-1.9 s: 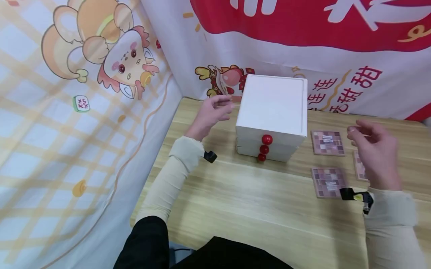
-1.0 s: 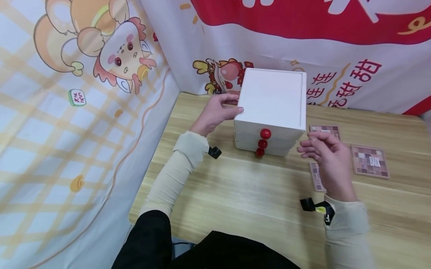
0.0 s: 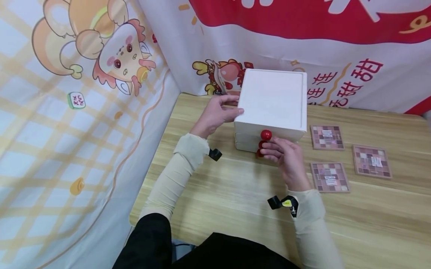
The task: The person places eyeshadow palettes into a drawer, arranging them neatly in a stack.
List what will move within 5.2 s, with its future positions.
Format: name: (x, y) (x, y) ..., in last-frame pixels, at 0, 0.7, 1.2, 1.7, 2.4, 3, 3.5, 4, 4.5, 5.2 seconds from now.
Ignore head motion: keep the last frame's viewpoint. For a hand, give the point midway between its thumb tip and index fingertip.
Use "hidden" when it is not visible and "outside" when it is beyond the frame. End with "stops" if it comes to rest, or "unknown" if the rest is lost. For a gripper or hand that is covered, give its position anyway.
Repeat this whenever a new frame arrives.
white drawer with red knob: (269, 133) (269, 133) (268, 140) (267, 150) (266, 161) stops
right hand: (268, 138) (263, 137) (261, 148) (260, 162) (260, 174) (270, 181) (294, 181) (320, 179) (330, 184) (329, 187)

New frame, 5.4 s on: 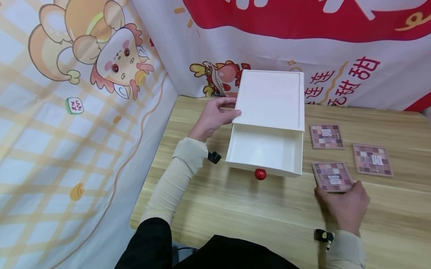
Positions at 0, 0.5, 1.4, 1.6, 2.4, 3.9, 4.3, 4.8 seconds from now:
pink eyeshadow palette: (333, 177) (341, 171) (344, 152) (340, 150) (290, 152) (267, 145) stops
right hand: (328, 186) (336, 181) (342, 164) (341, 164) (302, 159) (271, 146) (276, 147) (294, 143)

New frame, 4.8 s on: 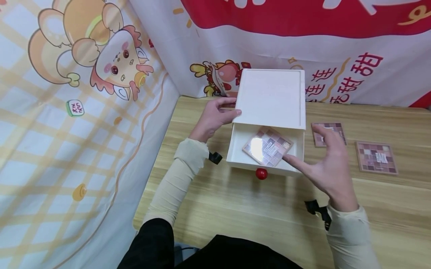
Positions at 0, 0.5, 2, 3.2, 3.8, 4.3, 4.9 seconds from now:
pink eyeshadow palette: (329, 134) (329, 134) (329, 134) (330, 136) (337, 134) (339, 133) (341, 137)
right hand: (295, 143) (319, 137) (329, 146) (331, 143) (340, 141) (345, 143) (349, 148)

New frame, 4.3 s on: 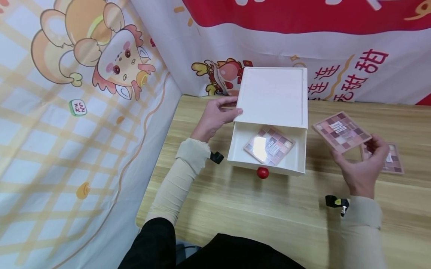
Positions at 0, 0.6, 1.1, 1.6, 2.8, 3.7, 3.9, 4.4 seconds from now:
pink eyeshadow palette: (341, 132) (343, 136) (324, 138) (293, 147) (272, 144) stops
right hand: (348, 141) (353, 147) (336, 149) (307, 154) (280, 147) (289, 144) (296, 141) (319, 136)

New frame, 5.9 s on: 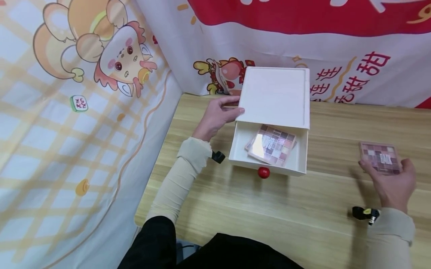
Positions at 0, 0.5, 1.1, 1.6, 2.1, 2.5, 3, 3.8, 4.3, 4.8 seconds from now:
pink eyeshadow palette: (380, 158) (380, 158) (380, 159) (383, 159) (389, 150) (390, 138) (374, 127) (319, 128) (286, 138) (273, 146)
right hand: (374, 160) (375, 167) (375, 168) (383, 166) (388, 157) (386, 147) (374, 139) (327, 138) (296, 145) (282, 150)

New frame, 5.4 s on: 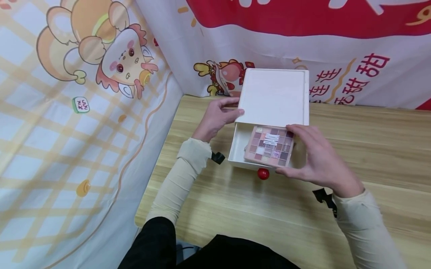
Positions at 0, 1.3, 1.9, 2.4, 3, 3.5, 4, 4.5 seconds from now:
white drawer with red knob: (266, 167) (266, 167) (266, 167) (266, 167) (267, 165) (268, 157) (270, 145) (271, 136)
right hand: (279, 150) (283, 171) (266, 184) (261, 179) (260, 177) (263, 168) (263, 154) (264, 143)

